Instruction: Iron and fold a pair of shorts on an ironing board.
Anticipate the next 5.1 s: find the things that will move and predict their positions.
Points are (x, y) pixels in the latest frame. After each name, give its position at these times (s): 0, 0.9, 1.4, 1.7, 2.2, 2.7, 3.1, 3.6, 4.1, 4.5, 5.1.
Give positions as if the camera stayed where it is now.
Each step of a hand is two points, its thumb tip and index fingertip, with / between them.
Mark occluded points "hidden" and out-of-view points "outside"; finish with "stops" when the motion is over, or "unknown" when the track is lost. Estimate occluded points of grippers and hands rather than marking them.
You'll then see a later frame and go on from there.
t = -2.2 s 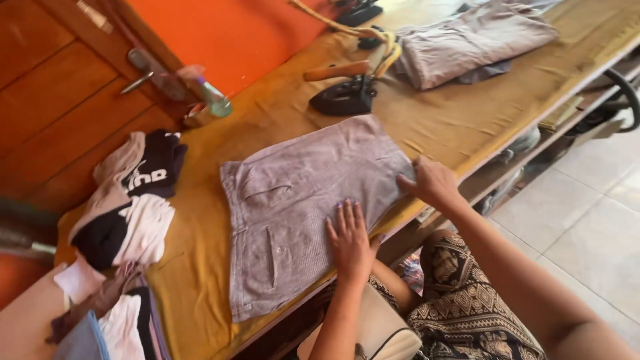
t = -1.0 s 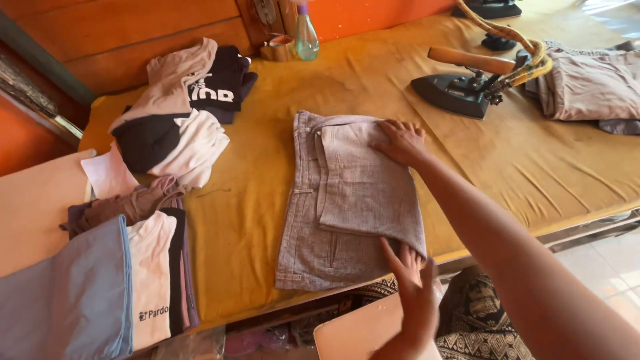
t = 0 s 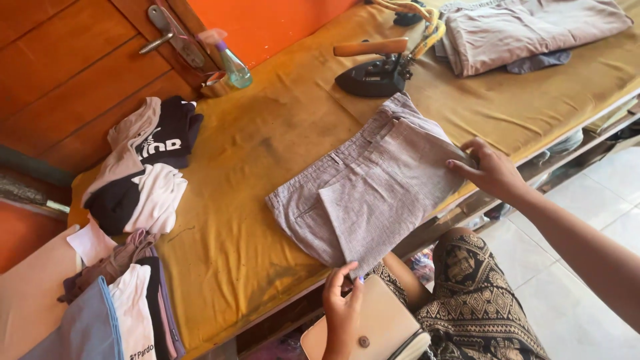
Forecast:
gray woven shorts: (372, 188) (389, 195) (394, 200) (427, 245) (339, 158) (330, 182) (350, 205) (350, 202) (356, 203) (361, 204) (350, 201)
left hand: (361, 280)/(357, 265) (368, 295)/(356, 270) (331, 282)/(330, 274) (256, 308)/(244, 299) (193, 156)/(183, 152) (280, 262)/(271, 256) (300, 266)/(281, 255) (291, 215)/(279, 204) (287, 218)/(276, 211) (275, 214)/(264, 221) (326, 213)/(309, 195)
right hand: (449, 166)/(464, 155) (472, 185)/(471, 167) (489, 190)/(475, 148) (538, 223)/(514, 149) (394, 66)/(391, 34) (418, 184)/(411, 174) (421, 190)/(420, 166) (381, 151)/(381, 138) (344, 196)/(345, 166) (346, 204)/(345, 174) (347, 203)/(346, 176)

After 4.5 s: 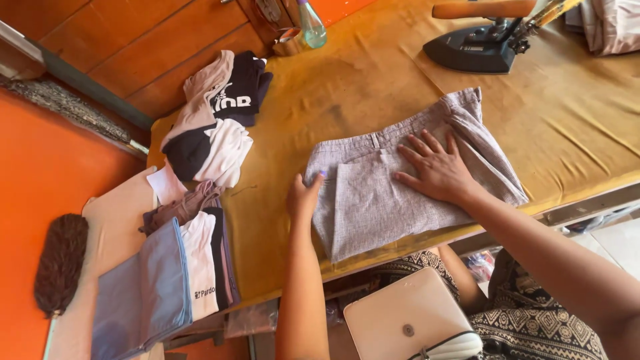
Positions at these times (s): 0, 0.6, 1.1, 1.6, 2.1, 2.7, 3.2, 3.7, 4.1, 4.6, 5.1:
gray woven shorts: (412, 180) (400, 175) (400, 174) (395, 173) (397, 180) (397, 184) (389, 180) (389, 172) (385, 174) (391, 171) (390, 162)
left hand: (321, 176)/(309, 182) (373, 184)/(358, 162) (344, 174)/(335, 167) (334, 172)/(330, 171) (351, 172)/(339, 156) (426, 179)/(399, 151) (470, 181)/(442, 146) (450, 180)/(432, 151) (345, 195)/(328, 175) (341, 214)/(335, 211) (331, 232)/(323, 235)
right hand: (396, 177)/(401, 145) (397, 177)/(400, 147) (453, 126)/(454, 123) (446, 125)/(448, 121) (430, 142)/(431, 120) (451, 113)/(448, 105) (448, 81)/(450, 82) (421, 142)/(415, 123) (420, 157)/(419, 131) (438, 145)/(435, 127) (487, 168)/(498, 163)

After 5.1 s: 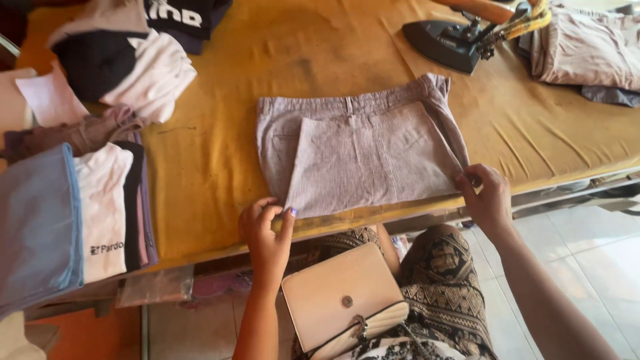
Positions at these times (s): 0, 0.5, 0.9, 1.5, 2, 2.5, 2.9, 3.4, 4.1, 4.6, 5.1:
gray woven shorts: (362, 148) (358, 146) (355, 152) (370, 165) stops
black iron with wooden handle: (452, 37) (452, 37) (452, 37) (456, 56) (496, 72) (429, 158) (436, 118) (426, 183) (337, 151) (309, 163) (310, 143)
left hand: (293, 212)/(281, 213) (322, 194)/(301, 174) (312, 181)/(293, 150) (268, 170)/(252, 153) (266, 167)/(250, 154) (270, 169)/(254, 158) (272, 170)/(255, 159) (269, 169)/(253, 161) (283, 210)/(271, 214) (286, 234)/(278, 237) (283, 236)/(275, 237)
right hand: (457, 177)/(465, 175) (437, 166)/(449, 144) (383, 170)/(383, 134) (477, 44)/(488, 38) (509, 67)/(530, 66) (461, 133)/(474, 119) (455, 106)/(469, 96) (455, 173)/(457, 152) (348, 138)/(344, 125) (319, 146)/(321, 129) (310, 125)/(306, 111)

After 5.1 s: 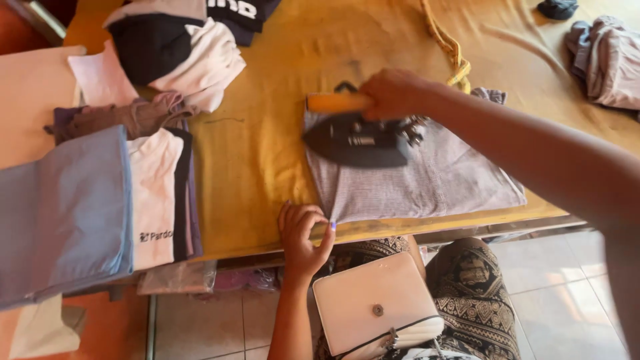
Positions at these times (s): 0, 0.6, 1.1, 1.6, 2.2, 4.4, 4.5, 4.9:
gray woven shorts: (412, 165) (412, 165) (412, 165) (412, 165) (412, 165) (412, 165) (412, 165) (455, 173)
black iron with wooden handle: (358, 134) (439, 220) (538, 249) (534, 169) (550, 160) outside stops
left hand: (330, 222)/(322, 222) (319, 197)/(317, 164) (425, 187)/(424, 167) (412, 191)/(405, 161) (444, 176)/(429, 145) (390, 227)/(365, 196) (394, 239)/(372, 207) (394, 250)/(373, 223)
right hand: (370, 114)/(367, 100) (397, 222)/(397, 205) (486, 257)/(483, 236) (526, 171)/(536, 167) (530, 153)/(531, 144) unknown

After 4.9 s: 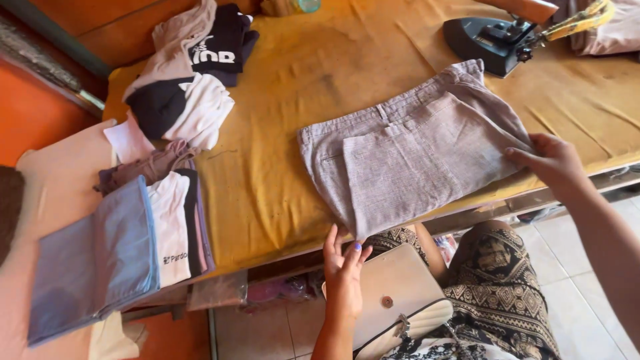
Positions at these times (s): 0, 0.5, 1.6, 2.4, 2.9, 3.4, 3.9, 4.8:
gray woven shorts: (415, 150) (425, 140) (288, 158) stops
beige elastic-waist shorts: (610, 32) (610, 32) (610, 32) (610, 32) outside outside (548, 200) (427, 223)
left hand: (353, 244)/(336, 224) (364, 187)/(361, 184) (315, 258)/(309, 238) (404, 200)/(395, 176) (406, 197)/(395, 176) (410, 190)/(397, 170) (421, 225)/(417, 204) (341, 216)/(344, 209)
right hand: (508, 151)/(512, 142) (515, 144)/(506, 136) (351, 174)/(349, 150) (591, 133)/(617, 109) (606, 74)/(604, 69) (575, 155)/(574, 151) (462, 243)/(451, 235) (504, 236)/(504, 220)

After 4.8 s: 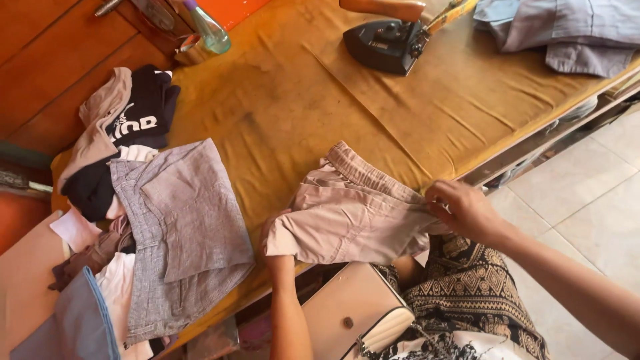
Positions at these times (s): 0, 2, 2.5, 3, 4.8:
beige elastic-waist shorts: (350, 215) (429, 253) (356, 164) (364, 105) (208, 228)
left hand: (283, 224)/(286, 217) (224, 353)/(226, 303) (111, 165)/(117, 147) (244, 255)/(258, 238) (303, 251)/(289, 241)

